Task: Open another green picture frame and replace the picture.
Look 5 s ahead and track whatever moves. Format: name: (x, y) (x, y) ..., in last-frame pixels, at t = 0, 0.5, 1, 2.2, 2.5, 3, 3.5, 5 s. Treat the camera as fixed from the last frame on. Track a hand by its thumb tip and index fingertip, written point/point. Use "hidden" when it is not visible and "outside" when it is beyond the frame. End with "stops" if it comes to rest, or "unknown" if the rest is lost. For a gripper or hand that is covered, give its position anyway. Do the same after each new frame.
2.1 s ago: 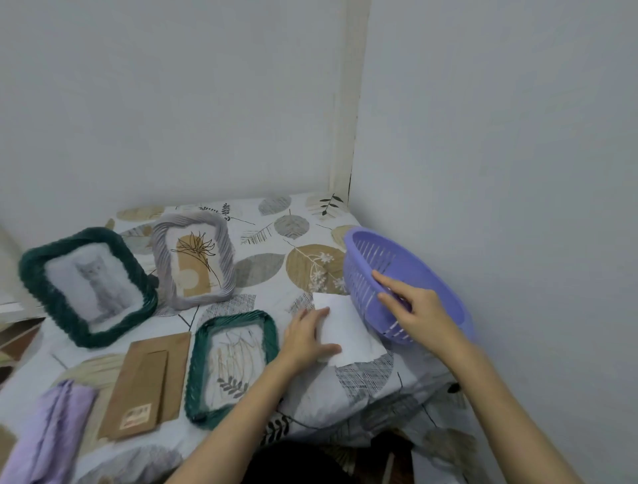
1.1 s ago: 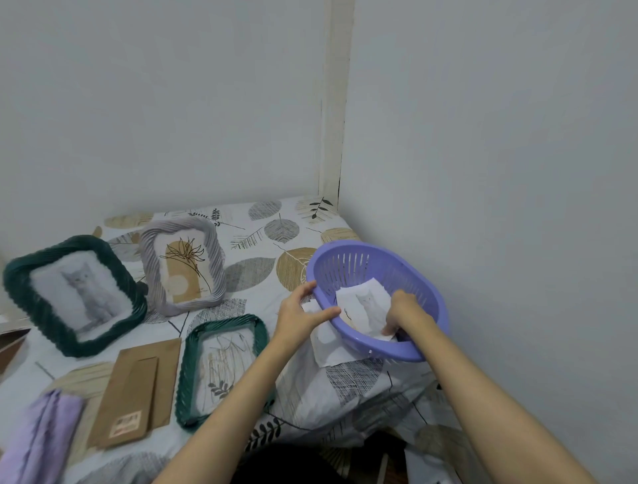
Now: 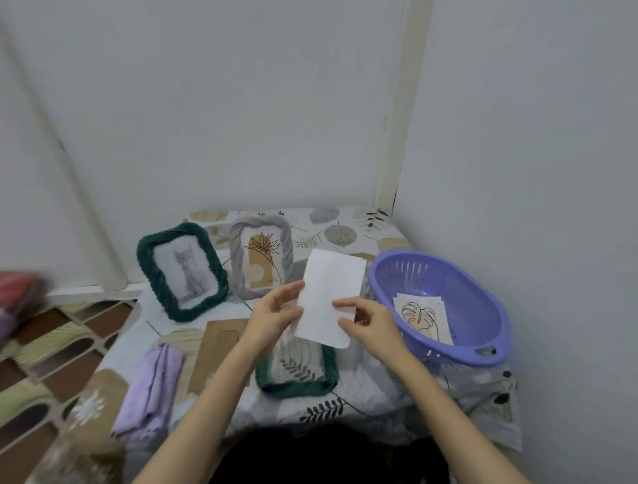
white paper picture print: (330, 297) (286, 337) (302, 332) (278, 357) (275, 360) (274, 360) (271, 358) (290, 363)
brown cardboard frame backing: (216, 352) (216, 352) (216, 352) (216, 352) (216, 352) (216, 352) (216, 352) (286, 350)
left hand: (301, 311)/(305, 285) (261, 362)/(265, 331) (279, 384)/(266, 342) (270, 371)/(274, 354) (270, 381)/(271, 361) (278, 387)/(273, 340) (277, 386)/(273, 340) (279, 345)/(272, 322)
right hand: (340, 322)/(332, 304) (315, 356)/(303, 335) (332, 348)/(323, 330) (310, 368)/(304, 343) (306, 375)/(304, 341) (296, 374)/(301, 332) (295, 378)/(300, 334) (313, 346)/(312, 324)

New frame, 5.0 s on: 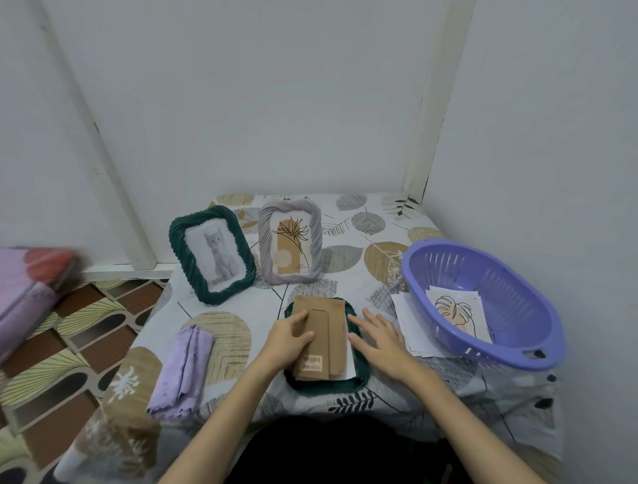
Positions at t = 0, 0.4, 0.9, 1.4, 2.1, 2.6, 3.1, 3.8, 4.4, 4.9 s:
brown cardboard frame backing: (319, 337) (322, 337) (323, 341) (309, 328) (319, 335) (324, 339) stops
left hand: (312, 332)/(306, 308) (317, 332)/(305, 310) (323, 337)/(312, 312) (293, 315)/(293, 301) (304, 321)/(302, 305) (310, 325)/(308, 306) (298, 332)/(289, 313) (300, 328)/(300, 320) (305, 330)/(295, 313) (302, 331)/(293, 317)
right hand: (347, 335)/(346, 312) (336, 343)/(342, 314) (340, 346)/(344, 316) (345, 353)/(348, 320) (349, 342)/(345, 316) (342, 352)/(343, 322) (343, 350)/(353, 315) (342, 352)/(346, 320) (343, 350)/(346, 322) (339, 341)/(349, 318)

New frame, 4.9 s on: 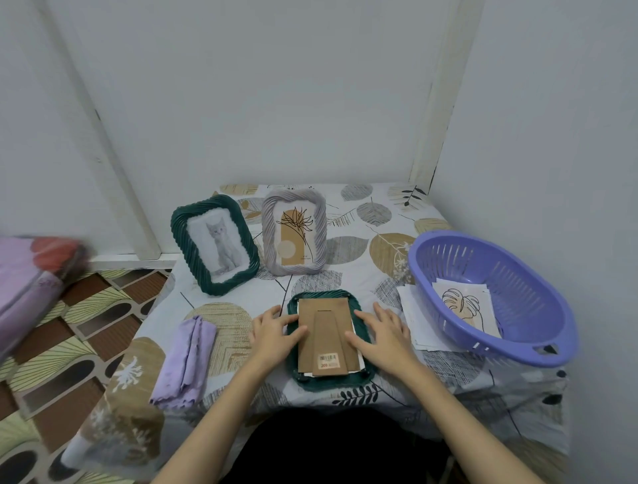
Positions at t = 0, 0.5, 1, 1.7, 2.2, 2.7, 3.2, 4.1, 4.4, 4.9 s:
left hand: (306, 323)/(297, 309) (289, 322)/(294, 306) (298, 350)/(299, 305) (299, 350)/(300, 305) (303, 348)/(300, 301) (307, 349)/(300, 301) (311, 345)/(301, 300) (323, 375)/(300, 303) (329, 371)/(298, 301) (332, 368)/(308, 305)
right hand: (344, 333)/(354, 311) (307, 351)/(338, 335) (312, 338)/(342, 325) (317, 337)/(343, 326) (312, 341)/(342, 329) (313, 343)/(343, 332) (313, 341)/(343, 331) (319, 338)/(345, 321) (321, 334)/(346, 318) (326, 331)/(351, 315)

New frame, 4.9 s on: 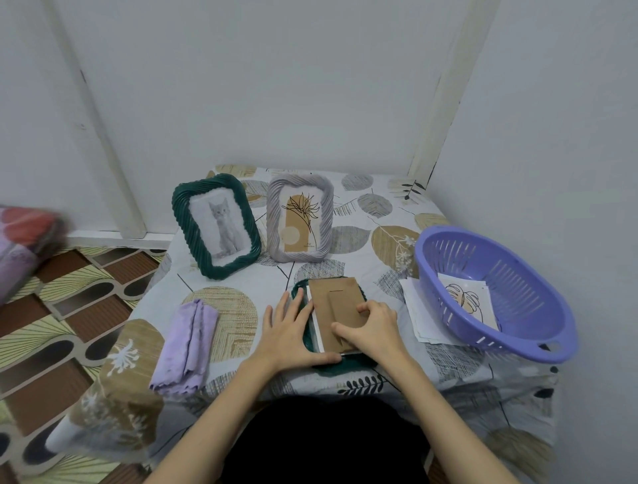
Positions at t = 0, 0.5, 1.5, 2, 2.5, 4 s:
brown cardboard frame backing: (338, 315) (347, 301) (366, 308) (351, 319) (345, 318) (333, 323)
left hand: (342, 358)/(313, 293) (335, 355)/(325, 302) (336, 355)/(321, 300) (334, 354)/(314, 296) (336, 353)/(314, 294) (325, 351)/(309, 296)
right hand: (333, 321)/(357, 305) (345, 304)/(358, 305) (369, 320)/(379, 302) (355, 331)/(358, 309) (344, 325)/(350, 304) (348, 327)/(342, 308)

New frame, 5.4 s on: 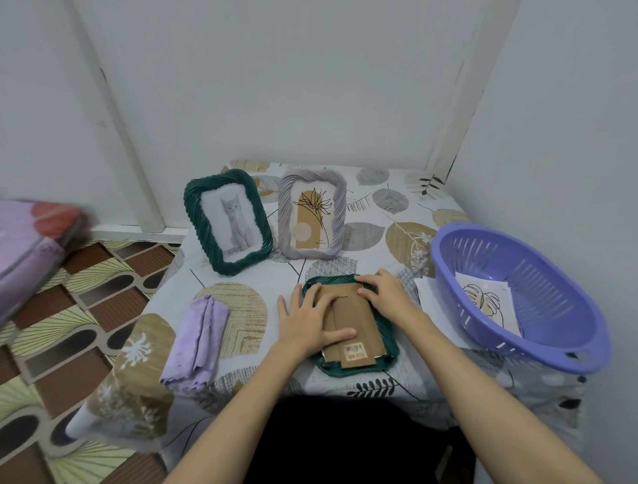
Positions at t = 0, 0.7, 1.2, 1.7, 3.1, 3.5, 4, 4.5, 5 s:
green woven picture frame: (348, 325) (348, 325) (348, 325) (348, 325) (348, 325) (348, 325) (348, 325) (349, 320) (370, 300)
left hand: (355, 330)/(336, 292) (340, 308)/(322, 273) (332, 302)/(317, 278) (349, 315)/(336, 288) (346, 333)/(343, 306) (331, 364)/(327, 323) (331, 358)/(326, 323) (315, 307)/(308, 292) (335, 314)/(317, 293)
right hand: (358, 289)/(356, 276) (361, 300)/(361, 291) (363, 298)/(362, 289) (369, 303)/(365, 290) (365, 358)/(359, 327) (361, 362)/(355, 335) (356, 356)/(354, 336) (349, 353)/(357, 326) (401, 302)/(406, 271)

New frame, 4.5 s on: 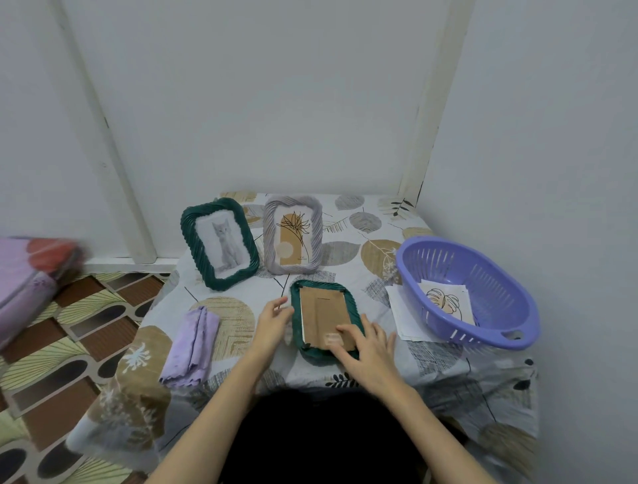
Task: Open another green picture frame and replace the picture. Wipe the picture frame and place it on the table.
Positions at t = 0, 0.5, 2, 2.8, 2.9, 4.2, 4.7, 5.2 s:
white paper picture print: hidden (339, 300) (303, 331) stops
green woven picture frame: (326, 320) (342, 300) (307, 333) stops
folded lilac cloth: (190, 347) (190, 347) (230, 337) (324, 318) (319, 319) (299, 322) (313, 312) (306, 316)
left hand: (296, 310)/(290, 299) (313, 314)/(299, 300) (236, 327)/(247, 314) (295, 353)/(282, 298) (293, 355)/(282, 297) (276, 324)/(275, 300) stops
right hand: (326, 345)/(333, 325) (366, 298)/(368, 272) (317, 351)/(331, 327) (320, 326)/(321, 300) (319, 328)/(314, 313) (302, 330)/(293, 323) (316, 316)/(306, 309) (308, 315)/(292, 304)

